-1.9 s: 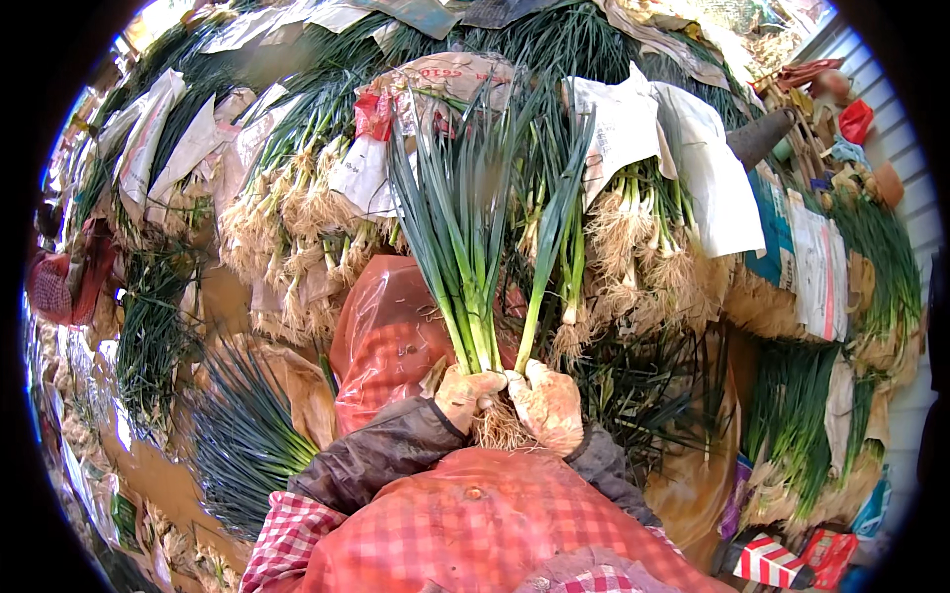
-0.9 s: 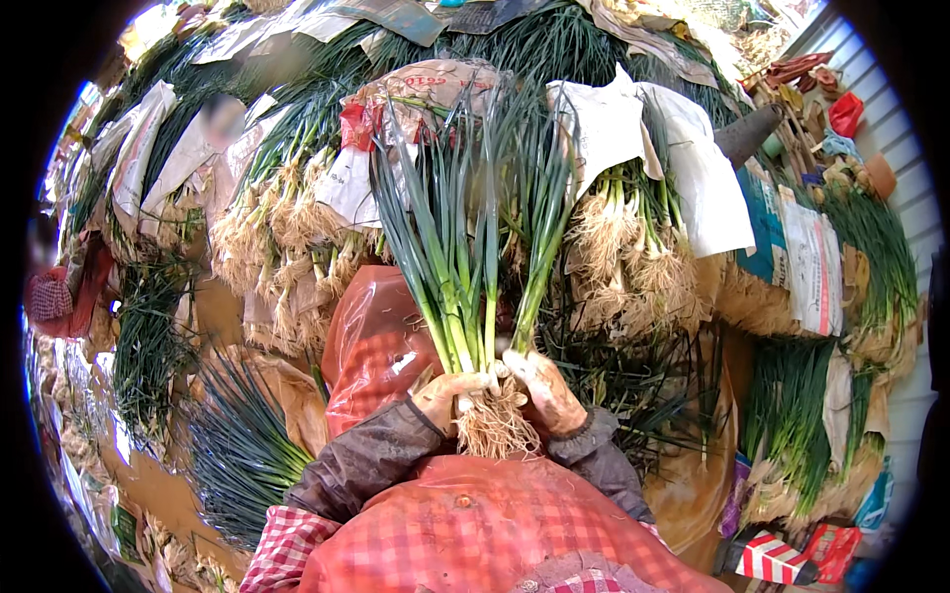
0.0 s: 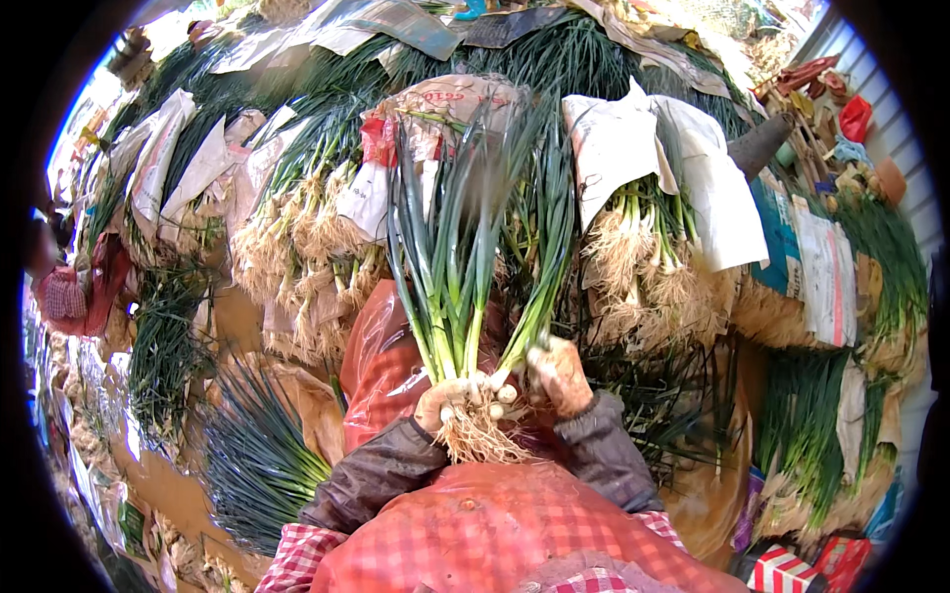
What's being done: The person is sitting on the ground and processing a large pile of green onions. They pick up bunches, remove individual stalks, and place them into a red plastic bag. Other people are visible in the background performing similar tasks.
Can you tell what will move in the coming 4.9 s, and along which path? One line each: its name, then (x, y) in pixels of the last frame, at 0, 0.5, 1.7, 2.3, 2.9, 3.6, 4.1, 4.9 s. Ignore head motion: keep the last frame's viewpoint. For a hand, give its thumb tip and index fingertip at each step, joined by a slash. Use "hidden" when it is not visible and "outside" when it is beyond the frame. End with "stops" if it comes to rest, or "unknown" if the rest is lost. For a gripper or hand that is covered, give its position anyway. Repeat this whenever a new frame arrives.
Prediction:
bunch of green onions: (448, 294) (450, 294) (459, 291) (472, 289) (466, 303) (435, 296) (448, 295) (447, 295)
pair of green onion stalks: hidden hidden hidden hidden hidden (576, 258) (532, 276) (544, 282)
left hand: (459, 384)/(491, 387) (456, 375)/(488, 378) (453, 376)/(505, 368) (486, 393)/(504, 380) (481, 406)/(504, 384) (457, 394)/(489, 374) (479, 390)/(503, 383) (470, 390)/(504, 383)
right hand: (528, 347)/(522, 357) (505, 389)/(492, 370) (515, 338)/(489, 322) (526, 354)/(532, 337) (621, 392)/(632, 380) (576, 298)/(558, 305) (536, 353)/(531, 340) (559, 348)/(539, 336)

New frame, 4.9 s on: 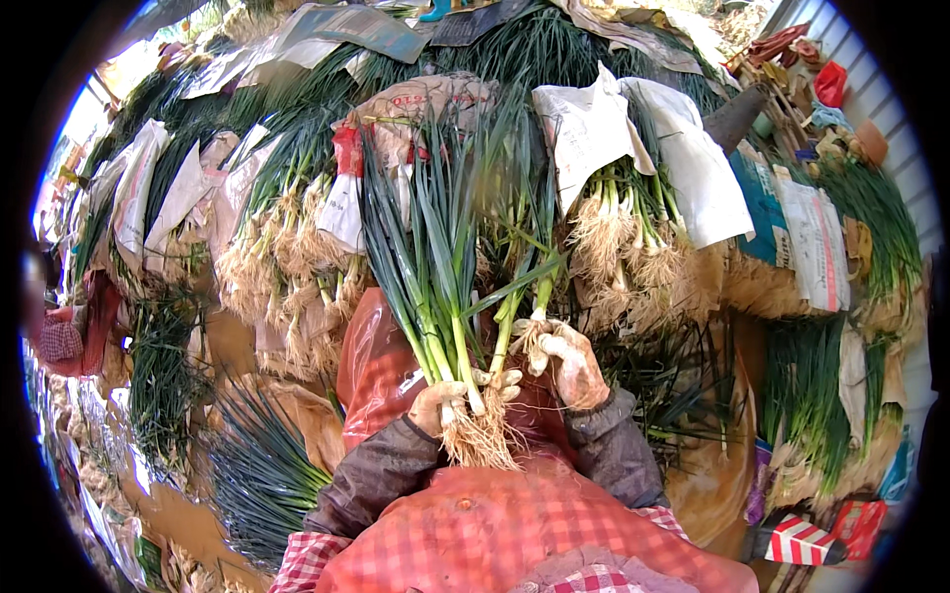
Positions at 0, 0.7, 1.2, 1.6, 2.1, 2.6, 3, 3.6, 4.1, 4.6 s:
bunch of green onions: (430, 296) (434, 298) (431, 297) (432, 295) (422, 303) (429, 302) (396, 290) (385, 290) (395, 299) (397, 297)
pair of green onion stalks: (527, 274) (524, 294) (517, 298) (517, 298) (538, 269) (551, 263) hidden hidden hidden hidden
left hand: (463, 390)/(496, 379) (468, 384)/(491, 376) (457, 386)/(479, 374) (460, 380)/(488, 368) (448, 399)/(477, 388) (439, 402)/(483, 372) (414, 392)/(457, 359) (424, 400)/(460, 364) (424, 382)/(469, 350) (437, 380)/(471, 351)
right hand: (548, 339)/(528, 329) (524, 360)/(509, 363) (536, 358)/(524, 367) (548, 345)/(559, 339) (530, 342)/(523, 343) (540, 314)/(537, 315) (602, 453)/(605, 451) (412, 134)/(425, 138) (559, 393)/(550, 367) (511, 259)/(536, 254)

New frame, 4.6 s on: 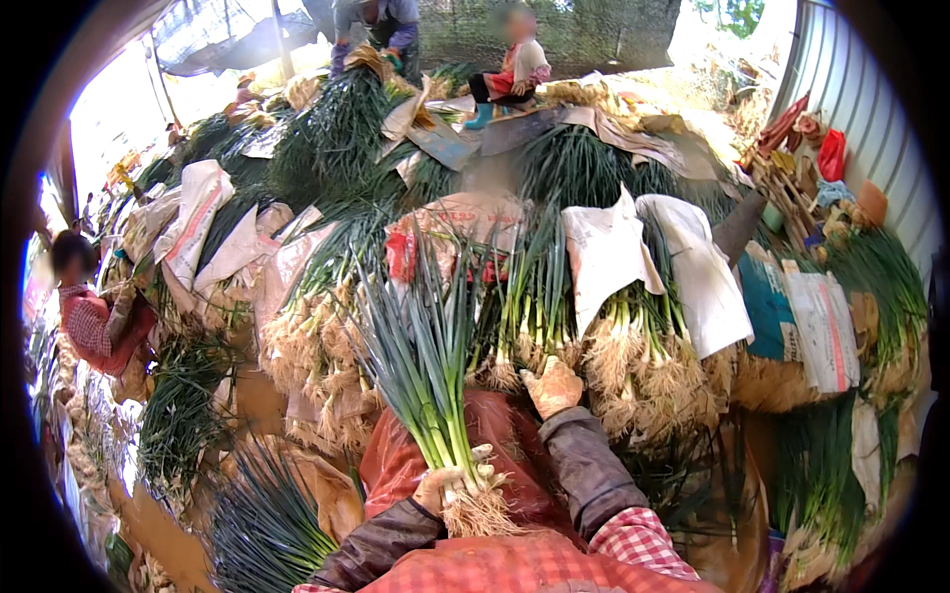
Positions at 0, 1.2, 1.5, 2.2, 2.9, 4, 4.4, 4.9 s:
green onion stalk: (546, 316) (530, 352) (522, 356) (540, 365) (508, 363) (523, 374) (520, 375) (517, 364)
left hand: (458, 471)/(489, 450) (472, 457)/(493, 448) (468, 456)/(499, 440) (467, 462)/(494, 447) (482, 468)/(508, 458) (476, 462)/(502, 455) (482, 463)/(506, 455) (498, 466)/(521, 468)
right hand: (529, 372)/(552, 368) (510, 433)/(504, 427) (507, 407)/(493, 419) (513, 430)/(514, 434) (506, 431)/(502, 430) (510, 458)/(499, 444) (514, 422)/(515, 430) (505, 430)/(512, 428)

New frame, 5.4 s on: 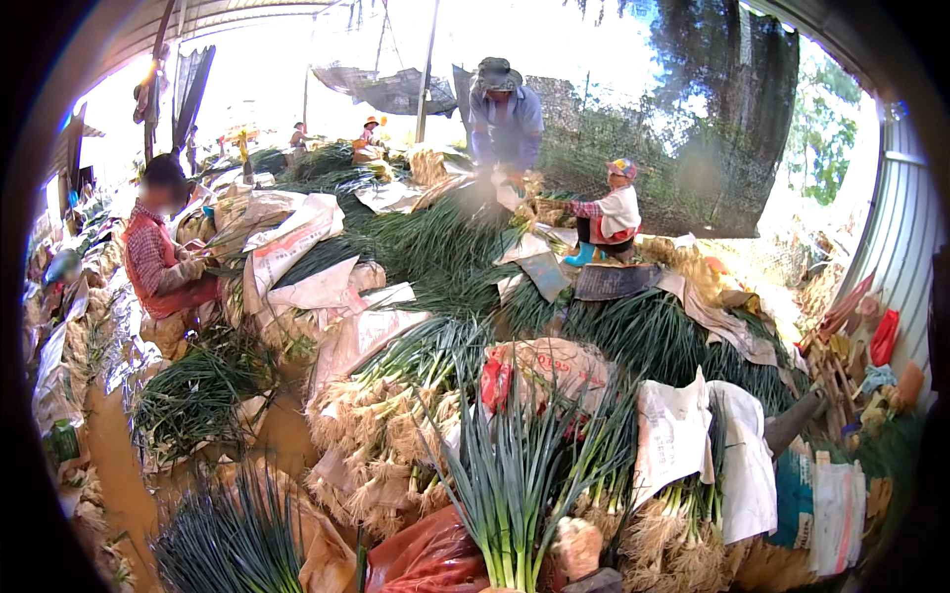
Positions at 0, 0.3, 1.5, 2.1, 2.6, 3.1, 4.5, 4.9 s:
green onion stalk: hidden hidden (611, 470) (617, 469) (599, 505) (563, 511) hidden hidden
left hand: (526, 592)/(549, 591) outside/(546, 589) (504, 590)/(529, 584) (504, 591)/(528, 583) (502, 586)/(528, 581) (507, 587)/(523, 584) (498, 583)/(527, 576) (488, 580)/(521, 574)
right hand: (565, 524)/(564, 532) (556, 553)/(539, 538) (572, 528)/(596, 513) (587, 506)/(608, 495) (573, 548)/(565, 551) (548, 548)/(539, 557) (589, 573)/(576, 581) outside/(529, 590)

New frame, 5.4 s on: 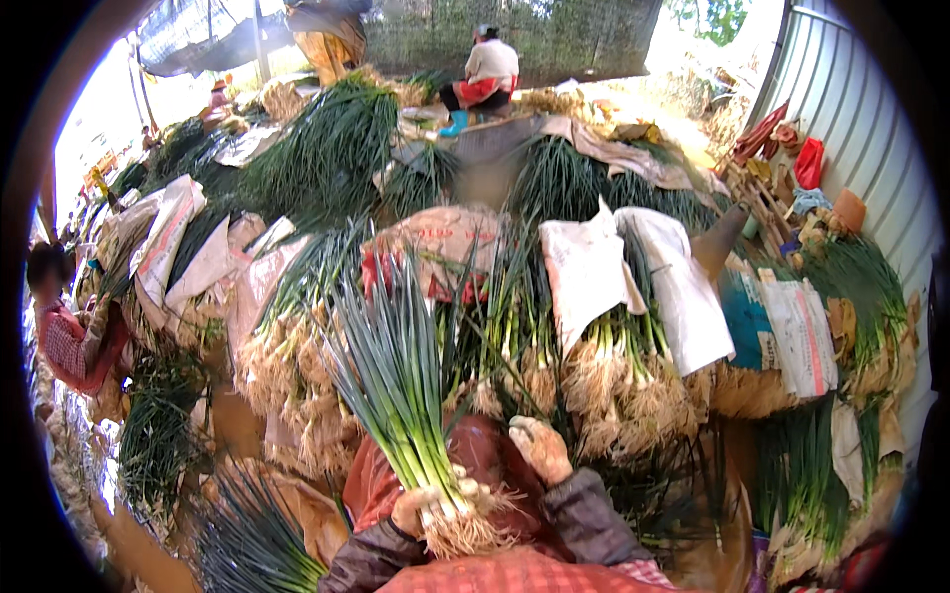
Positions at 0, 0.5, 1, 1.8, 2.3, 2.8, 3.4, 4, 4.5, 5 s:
bunch of green onions: (405, 415) (402, 418) (421, 412) (416, 415) (424, 416) (416, 412) (390, 412) (394, 419) (394, 410) (404, 419)
green onion stalk: hidden hidden hidden hidden hidden hidden hidden (502, 327) (509, 319) (506, 372)
left hand: (431, 489)/(460, 469) (427, 490)/(458, 470) (449, 490)/(474, 480) (456, 487)/(480, 506) (456, 491)/(481, 480) (448, 488)/(477, 475) (437, 498)/(456, 470) (434, 506)/(457, 485) (432, 484)/(458, 466) (439, 484)/(468, 476)
right hand: (518, 433)/(518, 425) (478, 376)/(479, 350) (480, 450)/(480, 438) (423, 396)/(428, 396) (450, 315)/(454, 295) (428, 233)/(435, 230) (411, 360)/(399, 343) (426, 384)/(413, 356) (486, 379)/(505, 346) (500, 424)/(484, 437)

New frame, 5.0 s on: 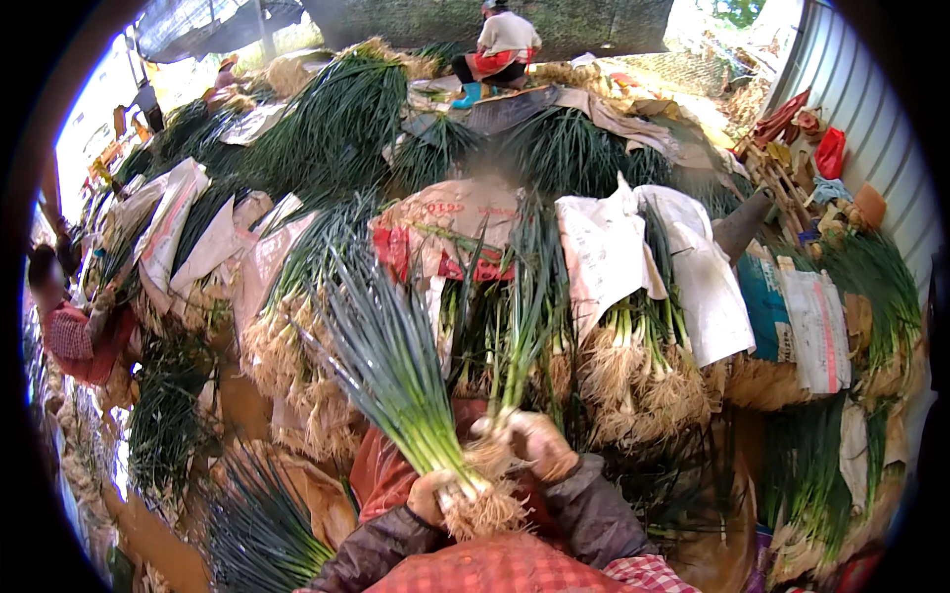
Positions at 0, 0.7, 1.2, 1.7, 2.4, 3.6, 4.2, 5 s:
bunch of green onions: (410, 408) (420, 427) (416, 422) (413, 425) (399, 425) (390, 416) (417, 414) (430, 423)
green onion stalk: (518, 363) (521, 398) (515, 407) (474, 403) (459, 413) hidden hidden hidden
green onion stalk: hidden hidden hidden hidden hidden (519, 315) (526, 355) (515, 391)
left hand: (446, 476)/(475, 467) (475, 482)/(497, 480) (459, 485)/(490, 458) (450, 491)/(470, 491) (427, 492)/(457, 469) (414, 491)/(447, 461) (452, 481)/(477, 464) (479, 490)/(500, 483)
right hand: (511, 414)/(493, 428) (534, 438)/(530, 460) (582, 483)/(593, 469) (480, 469)/(477, 462) (519, 471)/(515, 477) (515, 387)/(511, 392) (518, 431)/(509, 431) (552, 437)/(553, 452)

